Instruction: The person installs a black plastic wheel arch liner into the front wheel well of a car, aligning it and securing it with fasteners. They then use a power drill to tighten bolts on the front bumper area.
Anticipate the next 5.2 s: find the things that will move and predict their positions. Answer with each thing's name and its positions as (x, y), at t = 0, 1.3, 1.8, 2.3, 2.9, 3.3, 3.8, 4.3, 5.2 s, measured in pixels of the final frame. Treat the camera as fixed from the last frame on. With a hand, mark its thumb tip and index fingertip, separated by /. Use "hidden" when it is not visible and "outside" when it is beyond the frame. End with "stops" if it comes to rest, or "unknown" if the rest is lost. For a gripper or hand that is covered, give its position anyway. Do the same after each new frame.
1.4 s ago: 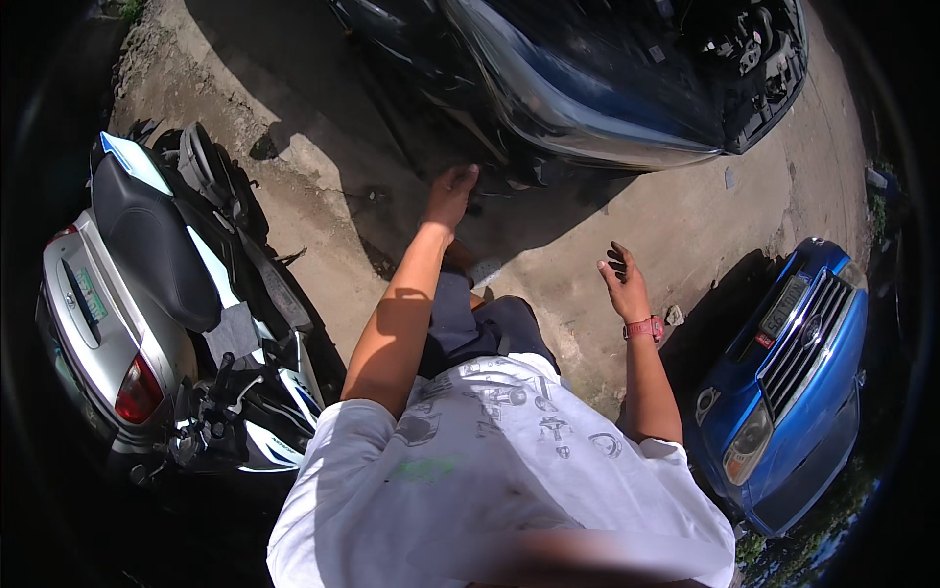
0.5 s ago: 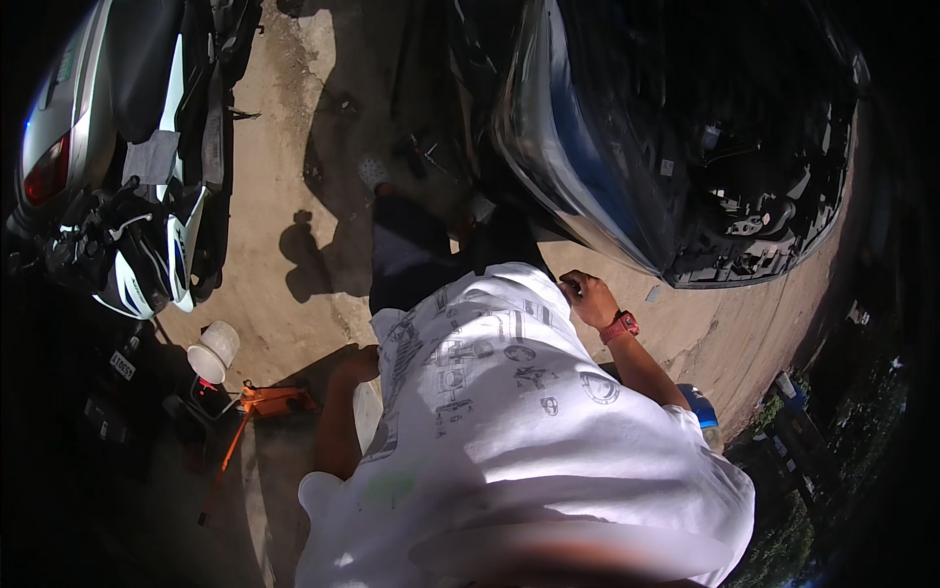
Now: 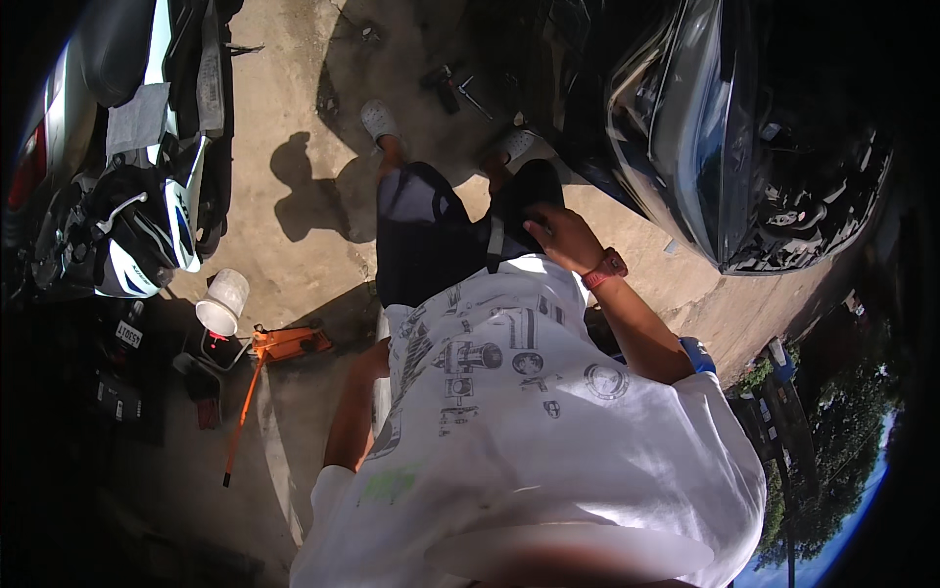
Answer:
black cordless drill: (439, 84) (454, 160) (507, 205) (645, 241) hidden hidden hidden hidden hidden
right hand: (529, 226)/(531, 216) (445, 184)/(456, 172) (480, 219)/(511, 183) (584, 253)/(603, 221) unknown

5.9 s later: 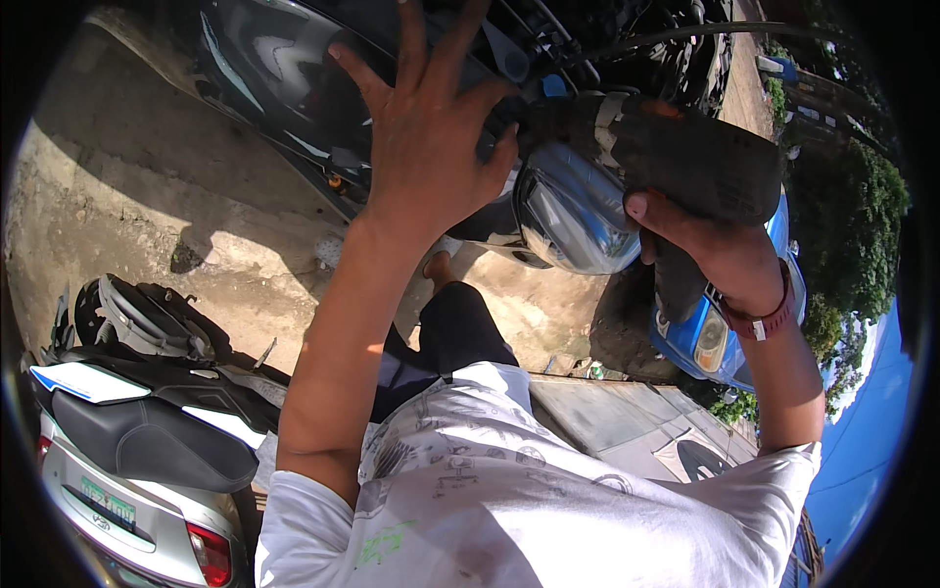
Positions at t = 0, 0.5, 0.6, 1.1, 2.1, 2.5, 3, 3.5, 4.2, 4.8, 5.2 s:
black cordless drill: (680, 162) (683, 161) (683, 162) (734, 209) (537, 320) (431, 273) (406, 234) stops
small dark bolt: hidden hidden hidden hidden hidden (459, 343) (397, 272) hidden hidden hidden hidden
left hand: (515, 132)/(503, 90) (495, 130)/(493, 111) (493, 129)/(491, 112) (523, 137)/(513, 125) (421, 353)/(417, 356) (462, 340)/(458, 341) (402, 267)/(401, 267) (417, 283)/(407, 281) (506, 294)/(480, 282) (515, 220)/(441, 222) (523, 219)/(443, 224)
right hand: (635, 204)/(632, 151) (639, 203)/(635, 151) (639, 202)/(633, 152) (691, 269)/(702, 180) (542, 340)/(528, 303) (450, 276)/(427, 254) (420, 241)/(407, 219) (456, 267)/(454, 245) (608, 309)/(615, 275) (632, 174)/(622, 112) (615, 163)/(603, 90)

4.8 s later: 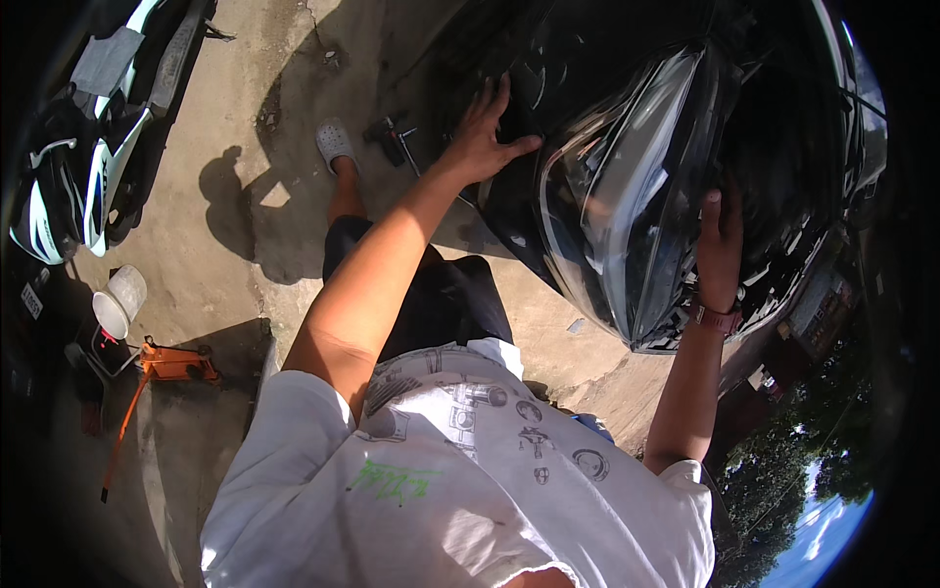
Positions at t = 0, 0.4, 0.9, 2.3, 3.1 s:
left hand: (540, 146)/(500, 73) (548, 152)/(500, 74) (549, 158)/(501, 71) (522, 159)/(452, 86) (531, 212)/(470, 197)
right hand: (711, 187)/(726, 167) (711, 162)/(729, 144) (717, 161)/(729, 147) (723, 158)/(730, 146) (727, 160)/(731, 151)

